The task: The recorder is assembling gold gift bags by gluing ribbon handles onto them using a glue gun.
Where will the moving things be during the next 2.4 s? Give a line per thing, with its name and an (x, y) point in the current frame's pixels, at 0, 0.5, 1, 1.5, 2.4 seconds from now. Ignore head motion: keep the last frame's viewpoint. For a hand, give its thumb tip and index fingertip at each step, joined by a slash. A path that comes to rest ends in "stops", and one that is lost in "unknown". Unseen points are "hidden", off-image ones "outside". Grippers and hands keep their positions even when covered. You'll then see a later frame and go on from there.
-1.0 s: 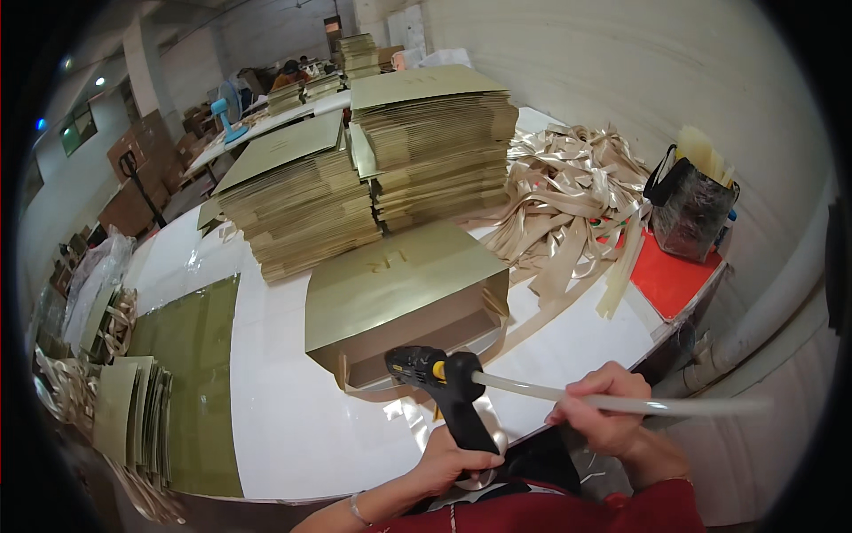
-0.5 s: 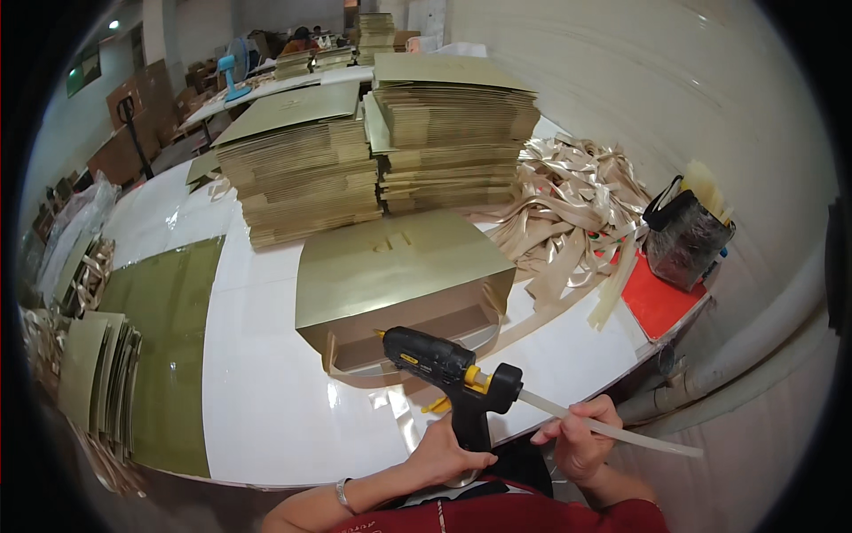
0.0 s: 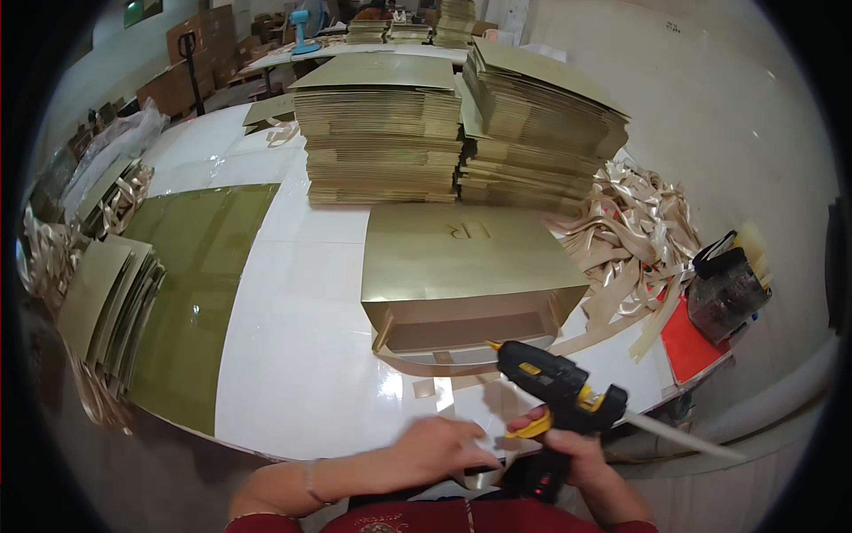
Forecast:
black and yellow glue gun: (559, 393) (484, 358) (552, 355) (643, 396) (687, 409)
left hand: (483, 460)/(481, 430) (405, 388)/(409, 380) (403, 388)/(403, 387) (402, 373)/(394, 372) (437, 334)/(439, 319)
right hand: (548, 437)/(534, 410) (484, 408)/(472, 387) (538, 407)/(539, 387) (615, 446)/(614, 414) (483, 355)/(480, 332)

